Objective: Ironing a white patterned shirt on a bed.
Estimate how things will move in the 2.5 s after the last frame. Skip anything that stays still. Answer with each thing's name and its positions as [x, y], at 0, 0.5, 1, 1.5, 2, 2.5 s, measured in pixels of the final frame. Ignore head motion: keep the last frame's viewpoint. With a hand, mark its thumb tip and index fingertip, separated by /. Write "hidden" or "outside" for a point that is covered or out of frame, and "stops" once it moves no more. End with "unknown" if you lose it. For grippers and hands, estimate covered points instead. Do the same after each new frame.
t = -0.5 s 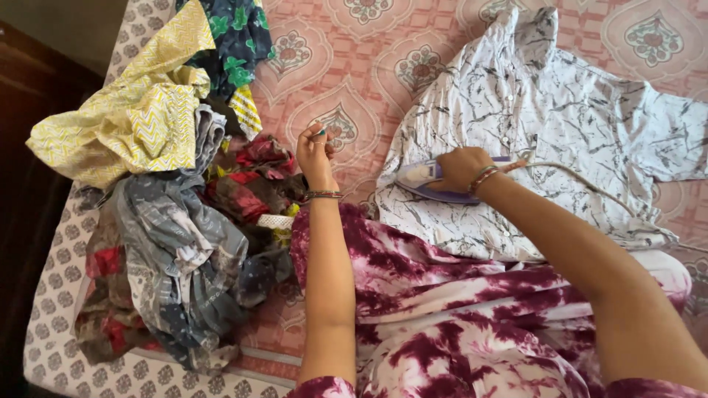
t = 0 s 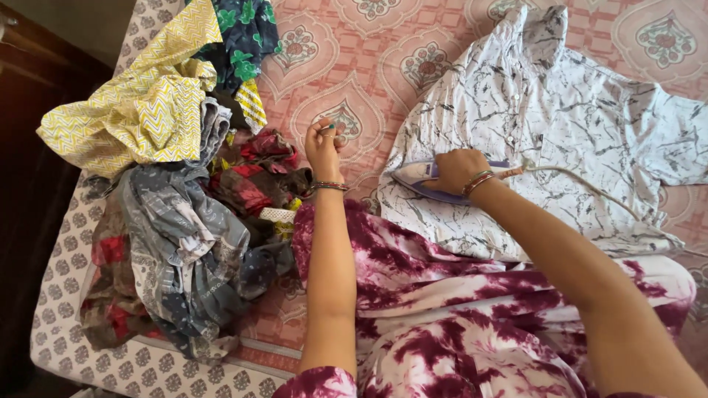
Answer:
purple and white iron: [440, 181] [436, 185] [554, 166] [583, 123] [591, 136] [492, 136]
left hand: [333, 128]/[330, 123] [336, 130]/[334, 123] [423, 182]/[428, 177] [435, 168]/[437, 165] [317, 101]/[315, 96] [354, 105]/[342, 105]
right hand: [424, 186]/[444, 168] [417, 194]/[437, 179] [546, 156]/[565, 150] [585, 143]/[593, 139] [591, 148]/[604, 143] [484, 128]/[501, 122]

